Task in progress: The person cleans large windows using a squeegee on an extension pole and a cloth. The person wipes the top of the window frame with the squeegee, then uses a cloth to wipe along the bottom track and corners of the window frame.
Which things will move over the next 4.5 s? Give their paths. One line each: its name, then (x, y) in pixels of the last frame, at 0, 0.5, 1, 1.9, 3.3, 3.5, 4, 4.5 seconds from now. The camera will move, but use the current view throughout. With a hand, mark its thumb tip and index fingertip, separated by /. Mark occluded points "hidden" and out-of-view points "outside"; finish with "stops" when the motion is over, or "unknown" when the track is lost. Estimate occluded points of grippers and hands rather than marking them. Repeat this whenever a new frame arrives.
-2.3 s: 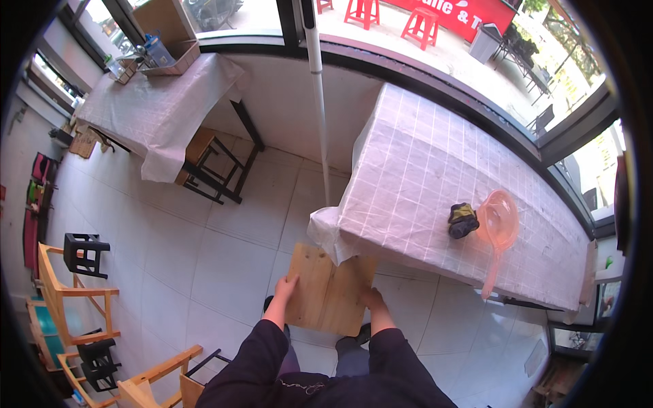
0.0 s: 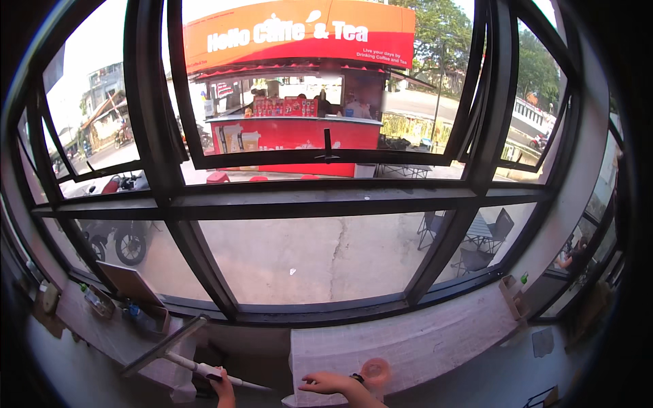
white long-handled squeegee: (204, 370) (202, 319) (205, 319) (203, 282) outside outside outside outside
black-framed hinged window: (326, 66) (326, 66) (324, 49) (322, 22) stops
left hand: (222, 370)/(219, 368) (201, 322)/(205, 325) (209, 338)/(211, 340) (204, 304)/(211, 313) (300, 287)/(314, 317) (311, 297)/(321, 326) (317, 317)/(333, 340) (301, 322)/(325, 339)
right hand: (299, 388)/(304, 381) (269, 361)/(274, 342) (313, 158)/(334, 141) (242, 307)/(226, 245) unknown

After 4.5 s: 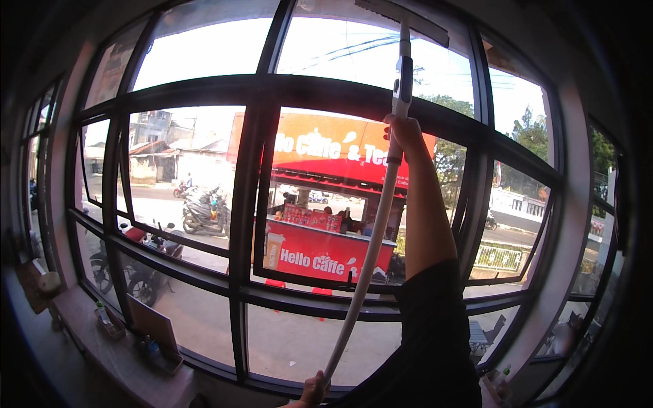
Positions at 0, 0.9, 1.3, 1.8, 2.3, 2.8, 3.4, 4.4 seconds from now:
white long-handled squeegee: (392, 173) (449, 179) (457, 189) (438, 183) (436, 196) (439, 197) (442, 218) (445, 228)
left hand: (317, 371)/(327, 386) (343, 377)/(349, 392) (359, 392)/(360, 402) (170, 357)/(198, 368) (158, 348)/(186, 357) (156, 348)/(183, 355) (155, 346)/(179, 352) (164, 347)/(187, 351)
right hand: (387, 117)/(387, 125) (444, 119)/(446, 129) (449, 126)/(449, 137) (435, 122)/(435, 131) (430, 132)/(431, 140) (430, 133)/(432, 142) (441, 161)/(441, 173) (440, 171)/(440, 181)

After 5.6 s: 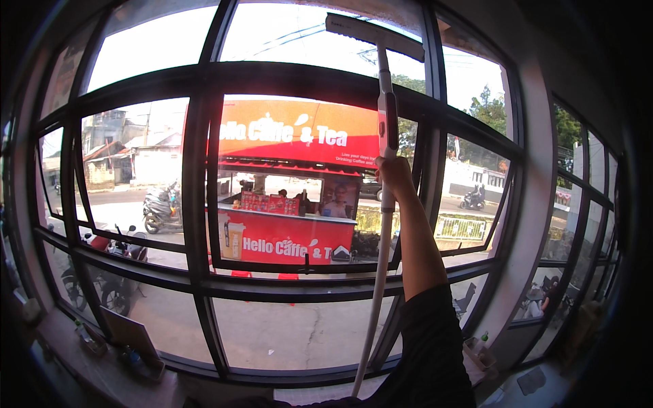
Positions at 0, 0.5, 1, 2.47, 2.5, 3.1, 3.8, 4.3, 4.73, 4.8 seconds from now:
white long-handled squeegee: (387, 214) (330, 217) (313, 218) (370, 175) (374, 175) (405, 159) (410, 153) (386, 159) (406, 176) (417, 183)
left hand: (359, 399)/(359, 400) (323, 351)/(319, 353) (321, 362)/(312, 376) (367, 234)/(372, 232) (367, 231)/(372, 229) (259, 318)/(268, 314) (256, 338)/(271, 326) (362, 377)/(372, 347) (385, 388)/(394, 382) (388, 397)/(399, 385)
right hand: (378, 164)/(376, 167) (321, 157)/(319, 165) (297, 157)/(303, 166) (350, 354)/(357, 343) (352, 347)/(363, 334) (397, 337)/(408, 321) (413, 292)/(420, 276) (373, 280)/(388, 260) (391, 328)/(407, 302) (397, 335)/(413, 309)

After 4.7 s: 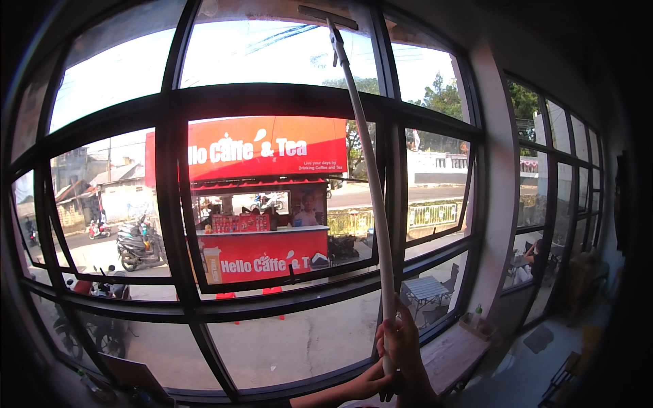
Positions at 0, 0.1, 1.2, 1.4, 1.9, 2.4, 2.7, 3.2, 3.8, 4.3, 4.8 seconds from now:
white long-handled squeegee: (373, 178) (384, 183) (421, 171) (408, 213) (484, 223) (445, 216) (427, 213) (366, 170) (261, 190) (251, 167) (268, 174)
left hand: (395, 371)/(402, 364) (401, 378)/(407, 366) (453, 341)/(453, 321) outside/(436, 405) (456, 371)/(466, 364) (458, 329)/(469, 316) (433, 350)/(441, 341) (375, 354)/(377, 339) (290, 385)/(304, 392) (256, 319)/(282, 327) (304, 357)/(316, 355)
right hand: (386, 314)/(395, 289) (394, 319)/(403, 294) (443, 280)/(445, 258) (434, 373)/(437, 356) (533, 385)/(535, 366) unknown

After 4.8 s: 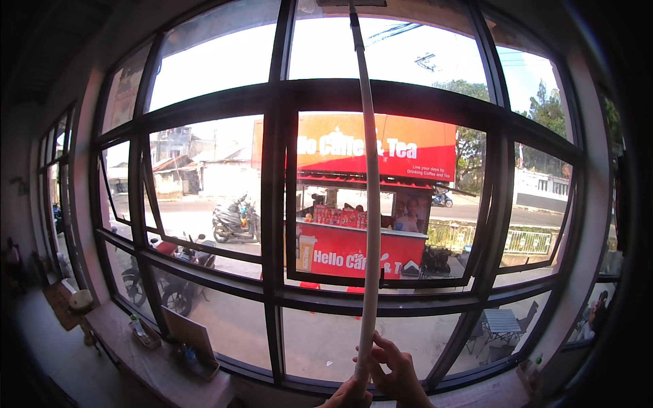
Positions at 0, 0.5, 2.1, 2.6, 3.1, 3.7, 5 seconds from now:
white long-handled squeegee: (372, 168) (345, 156) (248, 228) (192, 248) (161, 236) (264, 210) hidden
left hand: (361, 363)/(373, 364) (323, 315)/(350, 317) outside unknown
right hand: (363, 355)/(372, 324) (330, 306)/(354, 251) (265, 390)/(258, 349) outside/(227, 363) (242, 407)/(232, 351) (261, 377)/(260, 330) (309, 361)/(302, 336)

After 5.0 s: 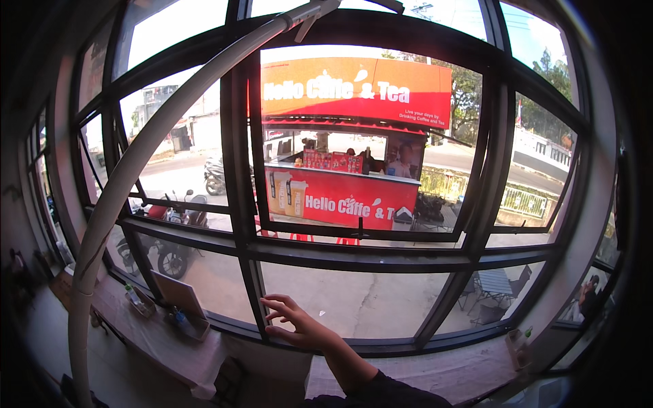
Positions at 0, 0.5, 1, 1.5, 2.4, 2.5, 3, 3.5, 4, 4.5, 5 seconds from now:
white long-handled squeegee: hidden (216, 195) (360, 134) (448, 84) (497, 190) (506, 191) (521, 141) (513, 104) (511, 93) (518, 86) (544, 101)
right hand: (269, 330)/(262, 300) (278, 332)/(269, 308) (314, 331)/(314, 311) (406, 308)/(445, 270) (437, 407)/outside outside (454, 368)/(465, 354) (487, 313)/(476, 295) (513, 257)/(498, 253) (530, 238)/(520, 232) (552, 229)/(539, 245)

